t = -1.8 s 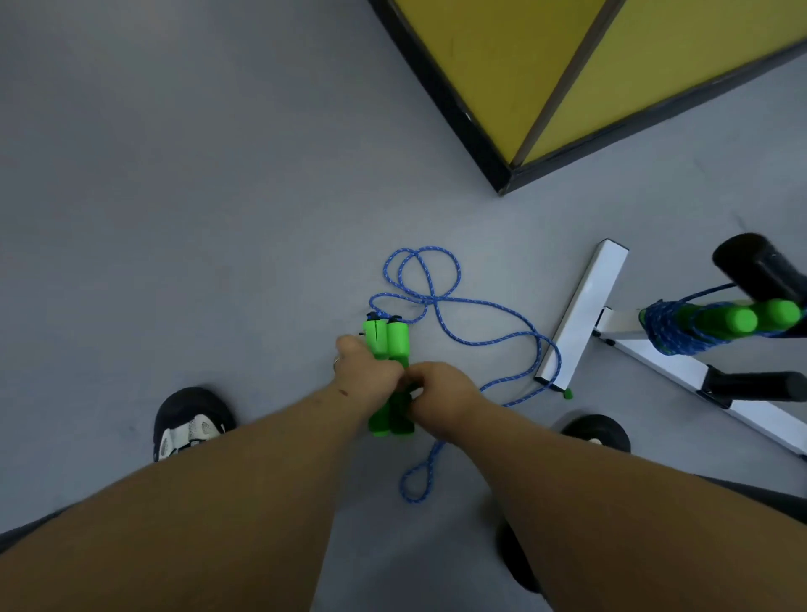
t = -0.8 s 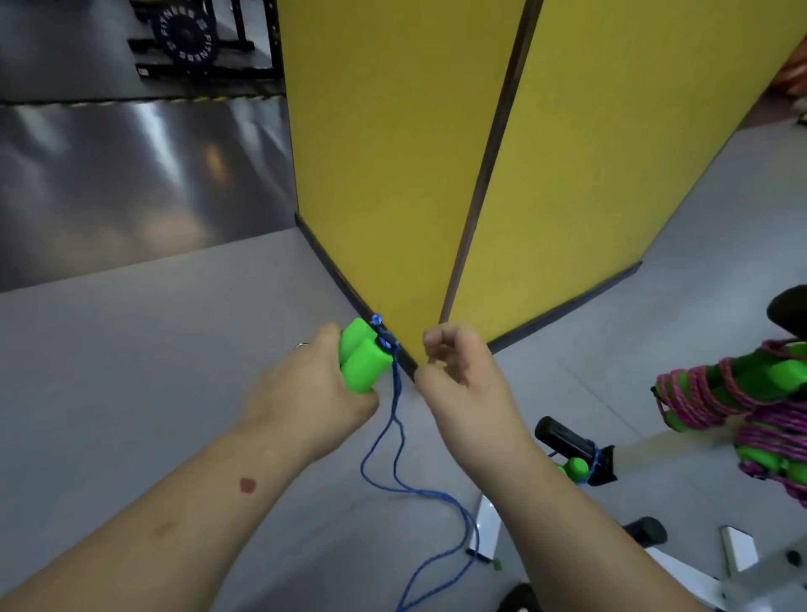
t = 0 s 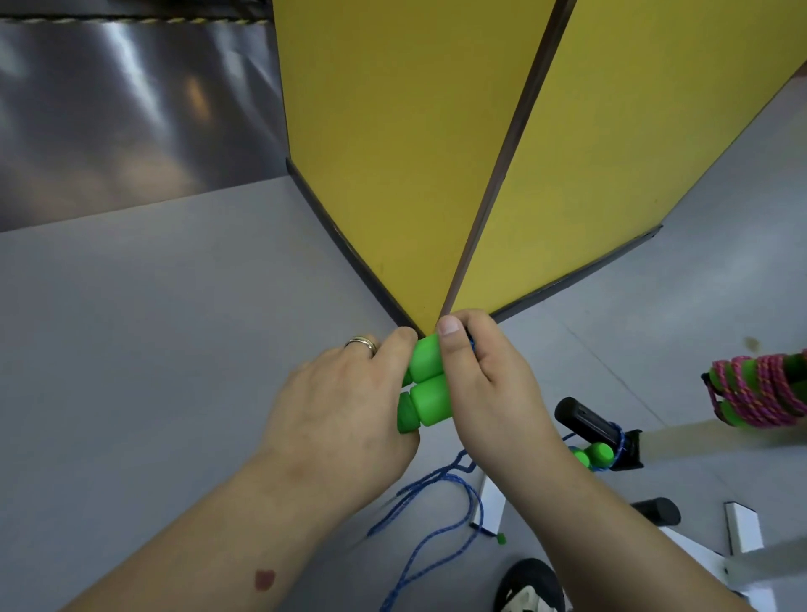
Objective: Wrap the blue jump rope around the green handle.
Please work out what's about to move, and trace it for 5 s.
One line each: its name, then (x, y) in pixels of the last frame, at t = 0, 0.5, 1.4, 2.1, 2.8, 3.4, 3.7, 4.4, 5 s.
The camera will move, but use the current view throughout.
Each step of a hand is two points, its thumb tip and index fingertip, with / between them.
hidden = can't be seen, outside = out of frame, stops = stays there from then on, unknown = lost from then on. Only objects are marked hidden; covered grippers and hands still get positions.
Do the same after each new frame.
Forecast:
blue jump rope with green handles: (419, 384) (414, 405) (403, 396) (366, 361) (366, 385) (404, 391) (406, 392) (397, 393) (397, 379)
left hand: (397, 403)/(406, 360) (414, 422)/(401, 382) (424, 434)/(406, 365) (408, 402)/(376, 363) (327, 398)/(361, 359) (369, 412)/(391, 344) (441, 425)/(406, 341) (445, 441)/(405, 351) (416, 390)/(399, 362)
right hand: (450, 317)/(433, 347) (439, 339)/(437, 376) (445, 320)/(412, 359) (404, 393)/(418, 412) (427, 351)/(442, 404) (429, 328)/(420, 358) (435, 325)/(419, 363) (433, 327)/(419, 365) (437, 344)/(406, 359)

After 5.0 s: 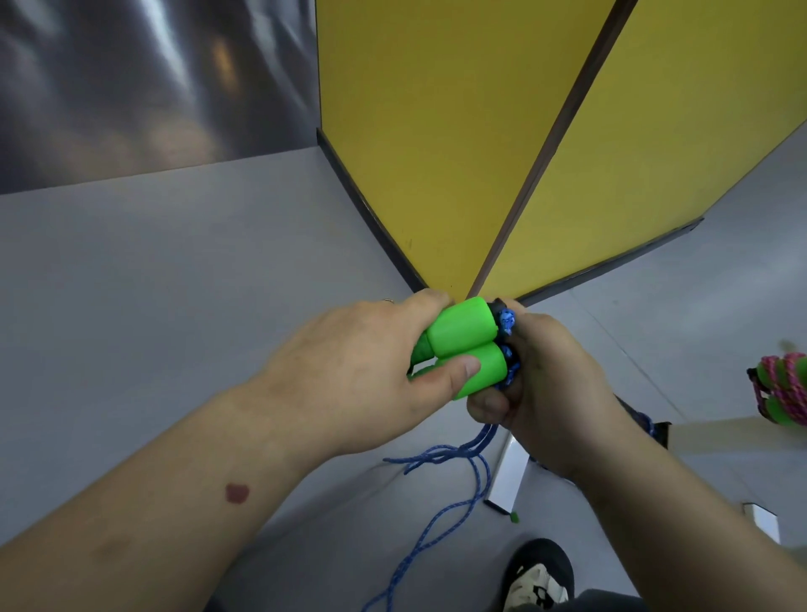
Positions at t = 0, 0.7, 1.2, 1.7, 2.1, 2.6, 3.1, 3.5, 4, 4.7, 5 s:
blue jump rope with green handles: (448, 347) (449, 354) (455, 357) (453, 374) (456, 374) (418, 325) (450, 412) (458, 396) (401, 348) (457, 397) (411, 332)
left hand: (472, 356)/(450, 330) (490, 391)/(460, 298) (483, 394)/(461, 294) (482, 425)/(459, 359) (484, 419)/(461, 335) (456, 363)/(420, 325) (467, 463)/(441, 395) (492, 452)/(497, 365) (420, 388)/(394, 331) (483, 465)/(483, 380) (442, 376)/(413, 300)
right hand: (488, 315)/(457, 328) (503, 288)/(465, 315) (503, 292)/(471, 317) (498, 303)/(462, 329) (488, 293)/(462, 329) (473, 346)/(474, 377) (470, 349)/(468, 365) (477, 343)/(464, 345) (452, 392)/(447, 415) (468, 345)/(464, 353) (442, 369)/(436, 407)

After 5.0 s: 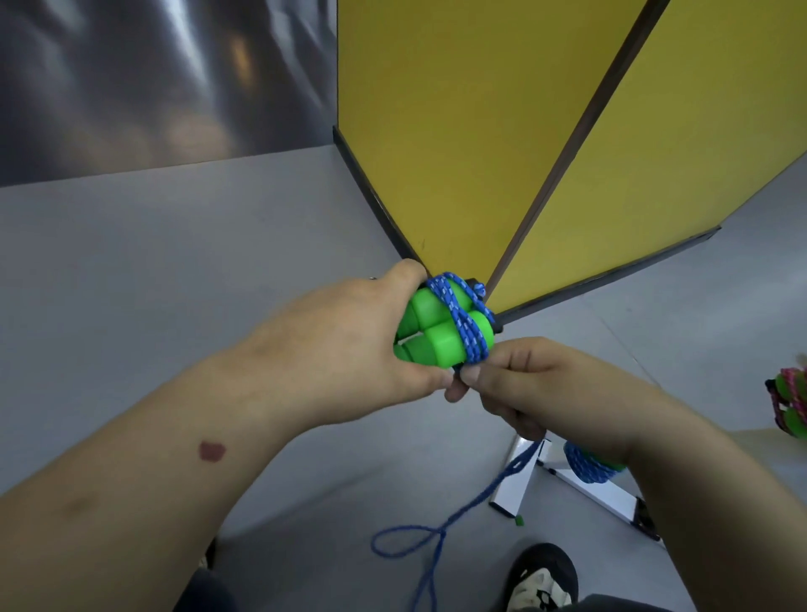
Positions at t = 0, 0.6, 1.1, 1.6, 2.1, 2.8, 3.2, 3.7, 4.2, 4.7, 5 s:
blue jump rope with green handles: (431, 328) (479, 409) (478, 342) (434, 338) (481, 392) (437, 305) (466, 367) (490, 392) (465, 319) (441, 317) (443, 339)
left hand: (461, 373)/(433, 297) (478, 467)/(479, 383) (510, 397)/(471, 307) (454, 390)/(422, 320) (491, 450)/(481, 366) (462, 349)/(439, 265) (479, 418)/(476, 329) (515, 466)/(521, 332) (501, 378)/(483, 270) (466, 363)/(445, 282) (468, 391)/(457, 305)
right hand: (461, 367)/(454, 404) (486, 360)/(493, 360) (485, 351)/(489, 371) (466, 373)/(479, 380) (491, 335)/(491, 336) (468, 349)/(457, 389) (487, 352)/(489, 358) (505, 323)/(499, 339) (484, 363)/(504, 387) (466, 367)/(484, 389) (469, 371)/(477, 373)

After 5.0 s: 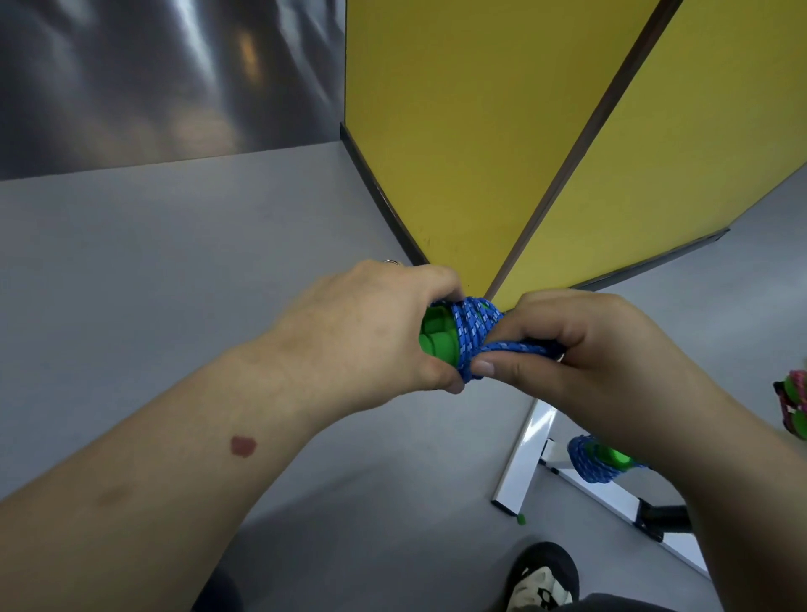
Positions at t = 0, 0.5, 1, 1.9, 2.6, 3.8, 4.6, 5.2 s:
blue jump rope with green handles: (451, 334) (492, 393) (498, 386) (497, 369) (504, 372) (467, 358) (456, 385) (452, 365)
left hand: (476, 387)/(466, 302) (502, 458)/(507, 344) (511, 445)/(498, 334) (507, 408)/(469, 357) (477, 404)/(472, 368) (499, 281)/(486, 259) (530, 306)/(522, 318) (493, 281)/(497, 264)
right hand: (477, 367)/(485, 369) (496, 341)/(516, 327) (526, 301)/(524, 274) (543, 271)/(516, 265) (579, 257)/(544, 252) (569, 242)/(561, 208) (567, 274)/(607, 228) (541, 338)/(492, 322)

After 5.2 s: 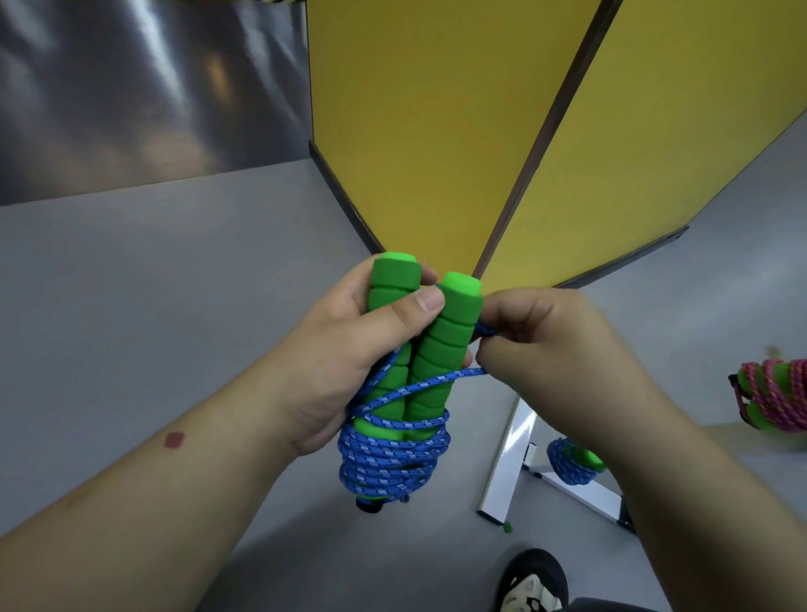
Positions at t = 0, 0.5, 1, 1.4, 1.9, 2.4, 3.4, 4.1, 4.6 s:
blue jump rope with green handles: (406, 385) (412, 399) (410, 415) (475, 425) (538, 434) (552, 454) (565, 441) (583, 450) (587, 444)
left hand: (436, 302)/(442, 283) (476, 323)/(416, 281) (426, 315)/(455, 296) (506, 339)/(520, 324) (561, 374)/(553, 350) (584, 397)/(574, 371) (572, 394)/(575, 385) (572, 426)/(584, 411) (568, 422)/(581, 396)
right hand: (496, 351)/(445, 339) (498, 346)/(468, 363) (496, 393)/(447, 348) (531, 347)/(535, 379) (586, 368)/(590, 401) (611, 394)/(605, 412) (611, 392)/(600, 395) (629, 442)/(634, 430) (618, 423)/(628, 423)

